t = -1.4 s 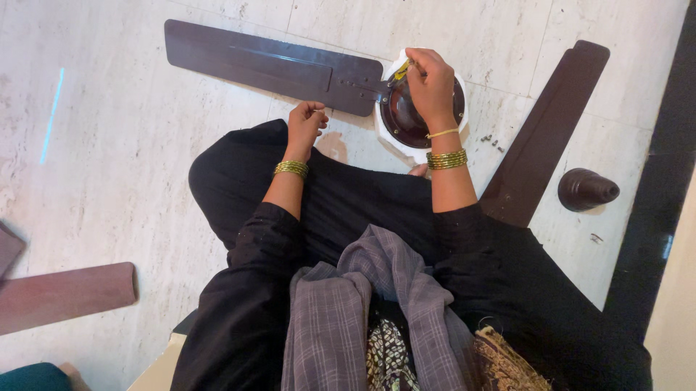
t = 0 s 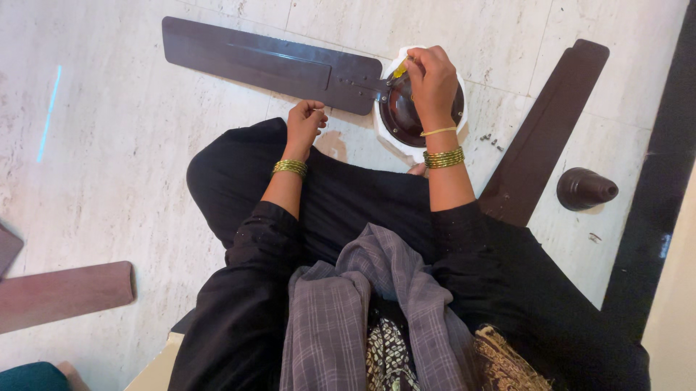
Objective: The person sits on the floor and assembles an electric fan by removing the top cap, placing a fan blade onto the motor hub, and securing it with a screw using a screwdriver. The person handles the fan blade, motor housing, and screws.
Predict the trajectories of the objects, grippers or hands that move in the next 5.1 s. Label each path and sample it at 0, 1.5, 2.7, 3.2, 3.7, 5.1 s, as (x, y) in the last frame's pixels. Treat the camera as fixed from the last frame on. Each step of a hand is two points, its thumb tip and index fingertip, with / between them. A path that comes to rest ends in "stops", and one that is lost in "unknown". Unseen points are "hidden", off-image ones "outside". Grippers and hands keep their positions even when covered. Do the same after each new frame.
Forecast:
right hand: (406, 62)/(411, 55) (403, 63)/(413, 61) (402, 69)/(405, 56) (406, 66)/(397, 46) (396, 66)/(412, 64) (404, 65)/(413, 52)

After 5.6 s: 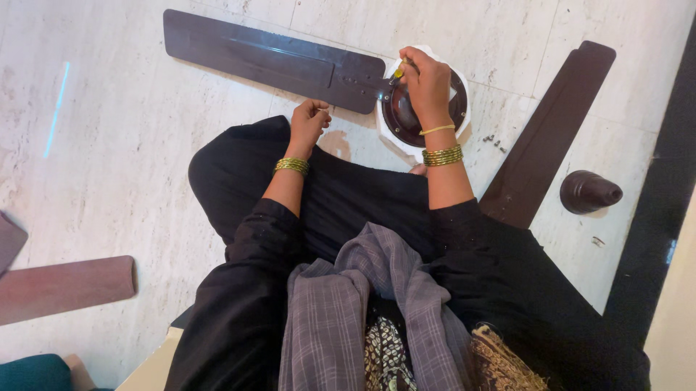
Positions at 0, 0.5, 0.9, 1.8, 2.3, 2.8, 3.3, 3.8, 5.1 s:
right hand: (404, 66)/(403, 54) (406, 64)/(420, 64) (409, 70)/(406, 50) (401, 65)/(420, 69) (409, 70)/(404, 47) (398, 66)/(401, 53) (403, 62)/(414, 54) (407, 67)/(407, 48) (404, 68)/(410, 58)

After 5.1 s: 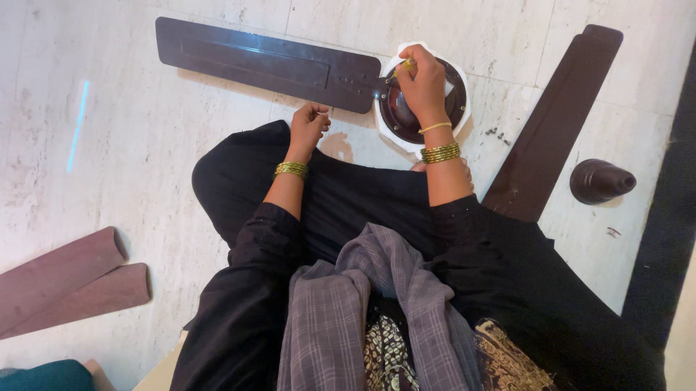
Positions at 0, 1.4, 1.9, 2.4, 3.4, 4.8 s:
yellow-handled screwdriver: (400, 70) (395, 72) (396, 68) (396, 73) (398, 71) (506, 156)
dark brown fan blade: (269, 64) (269, 64) (269, 64) (269, 64) (259, 56) (276, 47)
left hand: (324, 117)/(326, 111) (323, 119)/(326, 114) (325, 119)/(327, 114) (312, 106)/(301, 102) (285, 89)/(303, 96) (288, 86)/(298, 76)
right hand: (400, 66)/(404, 56) (389, 64)/(403, 58) (387, 66)/(401, 57) (395, 61)/(408, 55) (395, 65)/(407, 56) (521, 134)/(527, 132)

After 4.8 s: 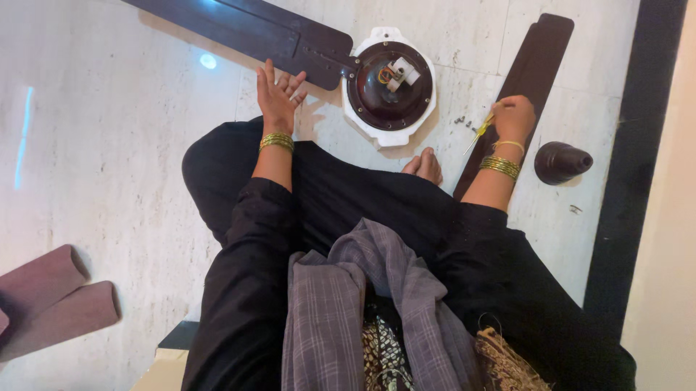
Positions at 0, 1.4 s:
yellow-handled screwdriver: (482, 129) (448, 143)
dark brown fan blade: (241, 27) (238, 4)
left hand: (258, 69)/(268, 59) (335, 105)/(324, 86)
right hand: (495, 105)/(500, 103) (483, 130)/(534, 123)

